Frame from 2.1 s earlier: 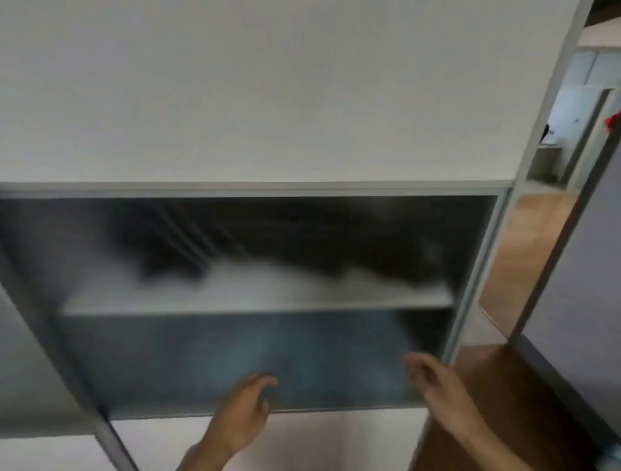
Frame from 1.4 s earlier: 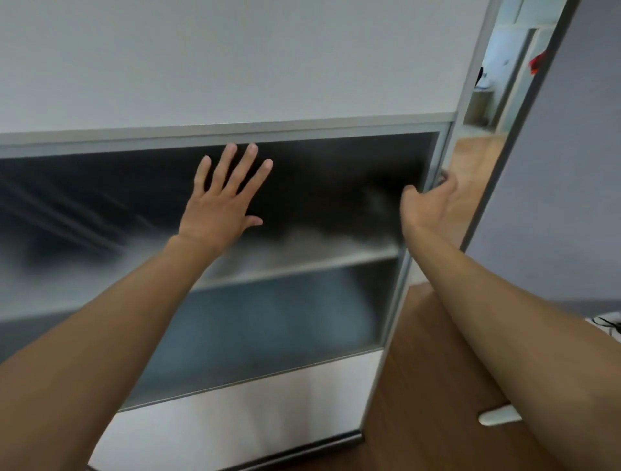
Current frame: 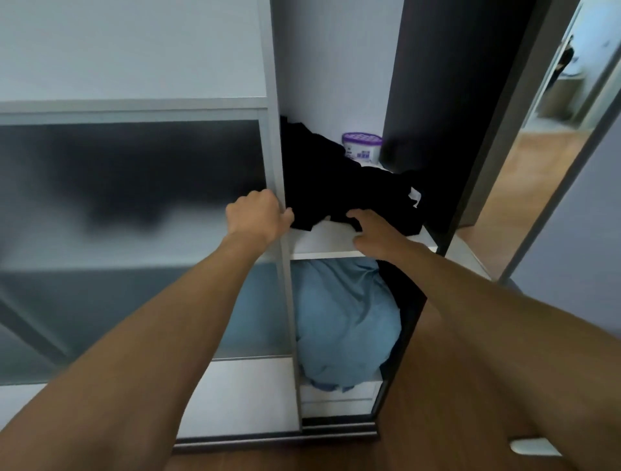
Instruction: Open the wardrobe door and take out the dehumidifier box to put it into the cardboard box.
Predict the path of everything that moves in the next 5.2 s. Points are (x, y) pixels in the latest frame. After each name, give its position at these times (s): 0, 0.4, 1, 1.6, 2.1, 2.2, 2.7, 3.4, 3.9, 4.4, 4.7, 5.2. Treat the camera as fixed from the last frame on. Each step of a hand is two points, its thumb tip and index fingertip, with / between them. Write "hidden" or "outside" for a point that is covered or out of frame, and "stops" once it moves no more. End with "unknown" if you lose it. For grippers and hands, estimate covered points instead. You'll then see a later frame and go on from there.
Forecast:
sliding wardrobe door with frosted glass: (131, 233) (80, 243) (64, 262) stops
dehumidifier box with purple lid: (362, 149) (362, 149) (362, 149) (362, 149) (362, 148) (362, 148) (363, 150) (359, 132) (315, 208) (17, 457) outside hidden
left hand: (289, 208)/(271, 219) (221, 212)/(209, 220) (258, 252)/(253, 252) (338, 157)/(340, 156) (351, 141)/(344, 138) (352, 144)/(348, 147) (350, 140)/(355, 146) (340, 110)/(346, 119) (286, 198)/(290, 203) outside outside unknown
right hand: (358, 240)/(348, 212) (368, 267)/(365, 240) (370, 268)/(365, 245) (372, 181)/(377, 165) (372, 165)/(369, 172) (382, 150)/(378, 158) (380, 140)/(371, 152) (385, 116)/(370, 124) (332, 184)/(321, 192) (70, 365)/(59, 387) outside unknown

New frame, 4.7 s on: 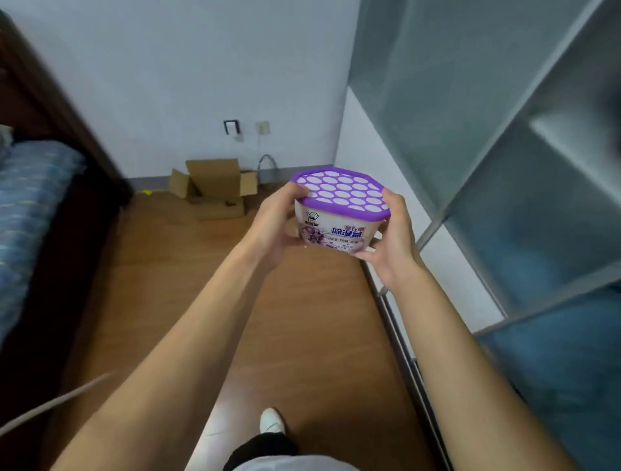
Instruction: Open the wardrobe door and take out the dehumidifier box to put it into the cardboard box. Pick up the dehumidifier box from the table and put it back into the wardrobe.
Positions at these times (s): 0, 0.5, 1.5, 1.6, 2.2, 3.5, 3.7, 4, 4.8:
dehumidifier box with purple lid: (340, 209) (203, 169) (168, 78) (166, 79) (190, 129) (207, 187) (207, 187) (207, 187) hidden
left hand: (307, 192)/(313, 194) (176, 164)/(189, 175) (156, 83)/(159, 90) (154, 82)/(158, 89) (179, 129)/(183, 130) (205, 191)/(202, 194) (196, 175)/(197, 176) (164, 138)/(166, 135) (202, 182)/(197, 181)
right hand: (381, 191)/(362, 198) (230, 154)/(227, 162) (186, 74)/(186, 81) (185, 78)/(184, 83) (202, 129)/(202, 132) (220, 189)/(222, 193) (211, 173)/(211, 175) (179, 132)/(175, 130) (164, 156)/(164, 160)

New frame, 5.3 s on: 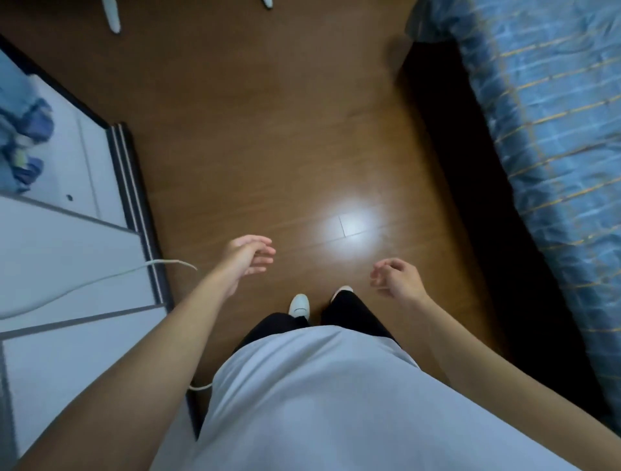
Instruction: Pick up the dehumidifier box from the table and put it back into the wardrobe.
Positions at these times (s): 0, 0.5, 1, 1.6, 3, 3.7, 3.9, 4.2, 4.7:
left hand: (262, 247)/(271, 244) (216, 112)/(224, 109) (172, 112)/(181, 112) outside outside outside outside outside outside
right hand: (380, 268)/(374, 271) (348, 169)/(344, 171) outside outside outside outside outside outside outside

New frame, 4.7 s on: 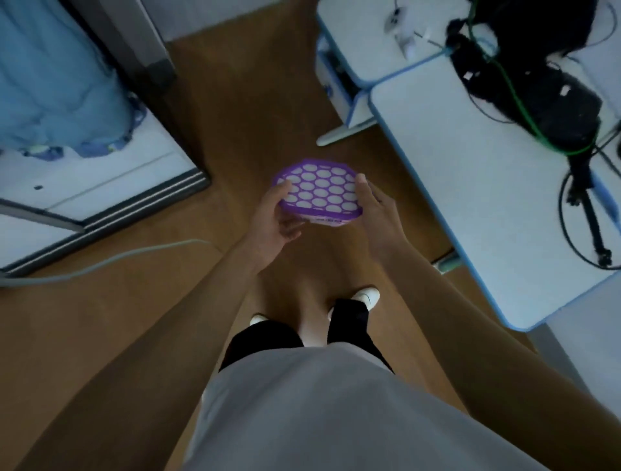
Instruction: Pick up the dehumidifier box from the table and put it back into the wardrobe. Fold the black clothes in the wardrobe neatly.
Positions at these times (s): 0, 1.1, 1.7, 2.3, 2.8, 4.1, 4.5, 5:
dehumidifier box with purple lid: (320, 192) outside hidden hidden outside outside outside outside
left hand: (293, 187)/(300, 193) outside unknown
right hand: (355, 178)/(343, 185) outside unknown

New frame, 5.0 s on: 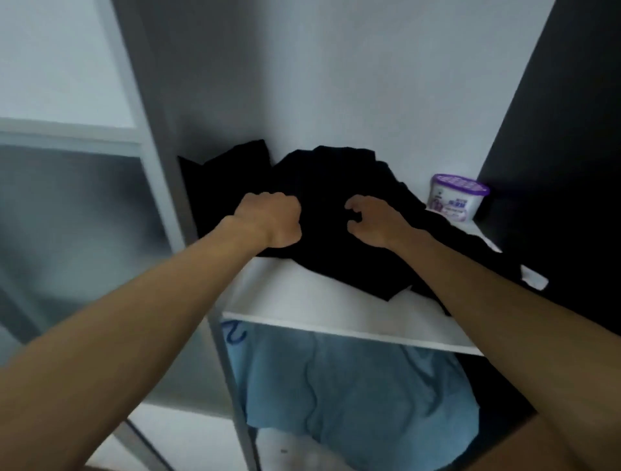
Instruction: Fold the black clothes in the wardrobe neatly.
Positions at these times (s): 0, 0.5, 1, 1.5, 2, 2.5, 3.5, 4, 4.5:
sliding wardrobe door with frosted glass: (78, 248) (12, 275) outside outside stops
black trousers: (223, 185) (223, 185) (223, 185) (191, 212) (199, 237) (193, 318) (183, 331) (225, 414) outside
left hand: (293, 223)/(289, 229) (212, 266)/(203, 266) (133, 265)/(120, 265) (126, 208)/(118, 226) (172, 281)/(187, 260) (97, 423)/(136, 402) (15, 422)/(71, 391) (57, 381)/(100, 384) outside
right hand: (348, 223)/(346, 203) (289, 270)/(292, 258) (213, 210)/(218, 192) (192, 182)/(190, 186) (171, 364)/(144, 384) (153, 290)/(164, 288) (127, 333)/(137, 330) outside outside

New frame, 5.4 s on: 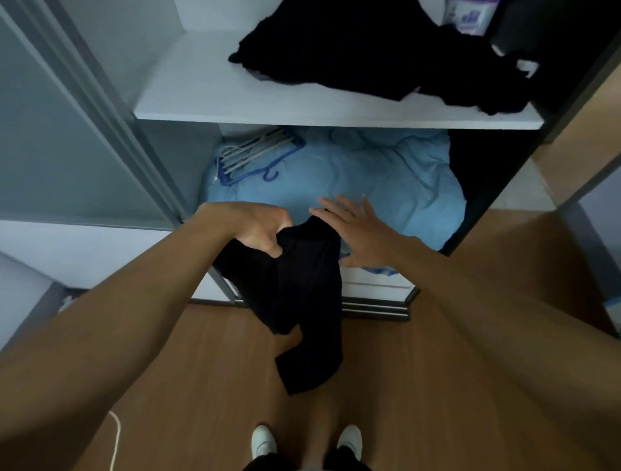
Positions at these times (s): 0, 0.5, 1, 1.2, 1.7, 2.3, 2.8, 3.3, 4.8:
black trousers: (296, 282) (242, 277) (249, 280) (250, 285) (274, 257) (269, 235) (276, 247) (286, 262) (276, 297)
left hand: (277, 255)/(280, 253) (201, 241)/(207, 239) (240, 219)/(249, 216) (236, 208)/(261, 214) (252, 196)/(262, 194) (226, 179)/(237, 183) (214, 145)/(238, 157) (248, 179)/(256, 187) (238, 250)/(252, 252)
right hand: (337, 259)/(316, 205) (277, 242)/(286, 249) (234, 201)/(239, 219) (233, 230)/(233, 219) (307, 207)/(272, 184) (307, 146)/(311, 155) (311, 195)/(311, 192) (331, 200)/(322, 201) (323, 260)/(314, 260)

